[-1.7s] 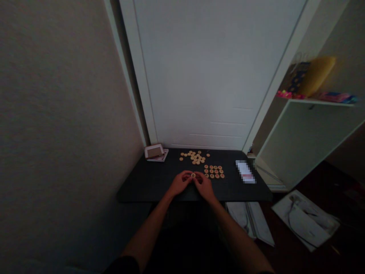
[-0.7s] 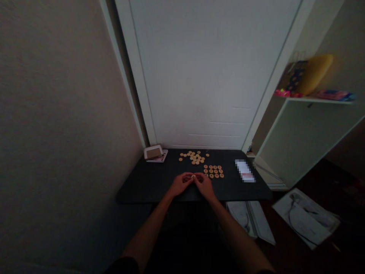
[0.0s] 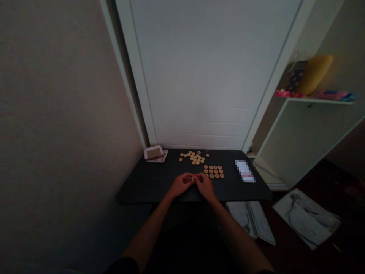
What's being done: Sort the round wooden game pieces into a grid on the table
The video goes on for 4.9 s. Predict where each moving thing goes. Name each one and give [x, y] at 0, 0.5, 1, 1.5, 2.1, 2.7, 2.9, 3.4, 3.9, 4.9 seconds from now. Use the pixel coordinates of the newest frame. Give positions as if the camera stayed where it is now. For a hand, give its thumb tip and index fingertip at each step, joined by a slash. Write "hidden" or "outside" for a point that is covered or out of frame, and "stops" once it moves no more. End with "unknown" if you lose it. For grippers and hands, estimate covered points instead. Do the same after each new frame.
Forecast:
round wooden game piece: [193, 177] [192, 176] [191, 177] [191, 179] [190, 177] [191, 176] [193, 175] [197, 172] [197, 170] [200, 165]
left hand: [194, 181]/[194, 177] [194, 179]/[192, 175] [193, 178]/[193, 175] [191, 177]/[192, 177] [192, 178]/[191, 177] [193, 177]/[193, 175] [194, 176]/[194, 175] [198, 173]/[196, 173] [196, 173]/[198, 172] [199, 167]/[201, 165]
right hand: [195, 178]/[194, 177] [194, 179]/[193, 175] [193, 181]/[193, 176] [191, 182]/[192, 179] [192, 180]/[191, 177] [194, 179]/[192, 175] [196, 177]/[194, 174] [225, 167]/[224, 165] [227, 169]/[226, 167] [228, 168]/[227, 167]

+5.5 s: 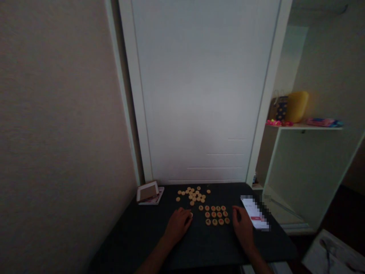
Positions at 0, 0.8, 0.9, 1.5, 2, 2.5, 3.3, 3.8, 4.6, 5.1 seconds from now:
round wooden game piece: [191, 215] [194, 225] [195, 224] [195, 226] [194, 226] [196, 226] [196, 227] [197, 229] stops
left hand: [191, 220]/[193, 218] [196, 226]/[199, 227] [196, 224]/[199, 226] [197, 228]/[199, 224] [194, 225]/[195, 224] [196, 226]/[198, 226] [197, 228]/[198, 226] [199, 233]/[200, 227] stops
right hand: [234, 212]/[233, 209] [198, 231]/[195, 227] [197, 233]/[195, 226] [197, 232]/[194, 225] [198, 233]/[195, 226] [197, 232]/[195, 225] [197, 230]/[196, 226] [198, 228]/[197, 228] [199, 229]/[200, 228] [200, 229]/[200, 231]

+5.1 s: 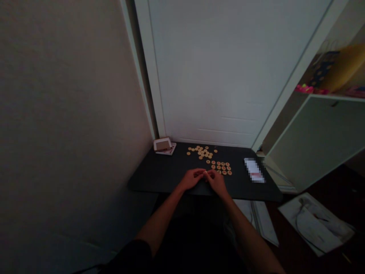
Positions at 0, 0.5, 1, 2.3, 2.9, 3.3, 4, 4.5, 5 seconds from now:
round wooden game piece: [205, 173] [205, 172] [205, 173] [206, 173] [205, 173] [205, 174] [207, 167] stops
left hand: [205, 176]/[206, 171] [204, 174]/[206, 171] [205, 178]/[206, 172] [206, 178]/[207, 172] [205, 178]/[207, 172] [206, 177]/[208, 173] [208, 170]/[207, 165] [208, 168]/[209, 167] [197, 162]/[201, 155]
right hand: [206, 173]/[205, 175] [205, 174]/[205, 173] [206, 174]/[205, 176] [206, 173]/[207, 174] [206, 174]/[206, 174] [208, 173]/[207, 176] [239, 166]/[238, 165] [237, 167]/[235, 167] [236, 167]/[235, 168]

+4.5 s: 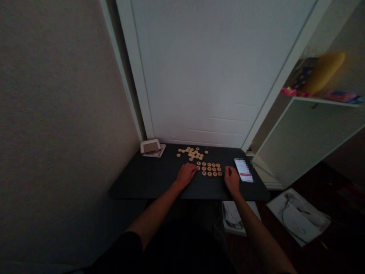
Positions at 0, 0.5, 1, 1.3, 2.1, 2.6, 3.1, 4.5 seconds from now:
round wooden game piece: [179, 155] [179, 155] [179, 162] [183, 165] [194, 177] [194, 179] [194, 179] [194, 176]
left hand: [198, 170]/[200, 169] [187, 164]/[191, 157] [181, 167]/[183, 163] [181, 175]/[185, 172] [193, 176]/[195, 176] stops
right hand: [227, 168]/[225, 168] [227, 168]/[225, 169] [227, 168]/[225, 170] [218, 172]/[215, 171] [194, 182]/[194, 176] [194, 183]/[193, 177] [195, 182]/[194, 176] [198, 180]/[194, 172]

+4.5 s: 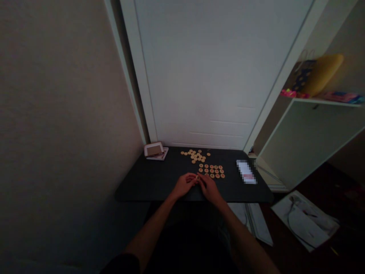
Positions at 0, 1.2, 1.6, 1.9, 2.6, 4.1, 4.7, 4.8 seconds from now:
right hand: [201, 182]/[197, 174] [201, 180]/[198, 180] [198, 183]/[198, 177] [200, 182]/[198, 176] [200, 180]/[200, 182] stops

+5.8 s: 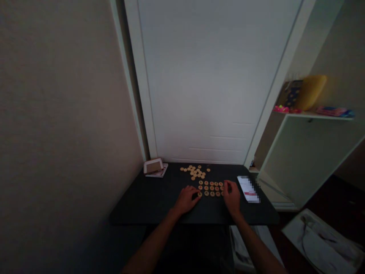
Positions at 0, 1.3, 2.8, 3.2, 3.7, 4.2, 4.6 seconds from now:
round wooden game piece: [200, 167] hidden [204, 165] [200, 168] [188, 193] [188, 194] [189, 197]
left hand: [201, 198]/[201, 193] [202, 172]/[203, 169] [206, 167]/[208, 166] [201, 170]/[202, 167] [189, 196]/[190, 193] stops
right hand: [226, 185]/[225, 183] [231, 186]/[229, 186] [230, 187]/[229, 187] [230, 186]/[229, 187] [192, 194]/[188, 191] [189, 197]/[188, 193] [189, 198]/[188, 195]

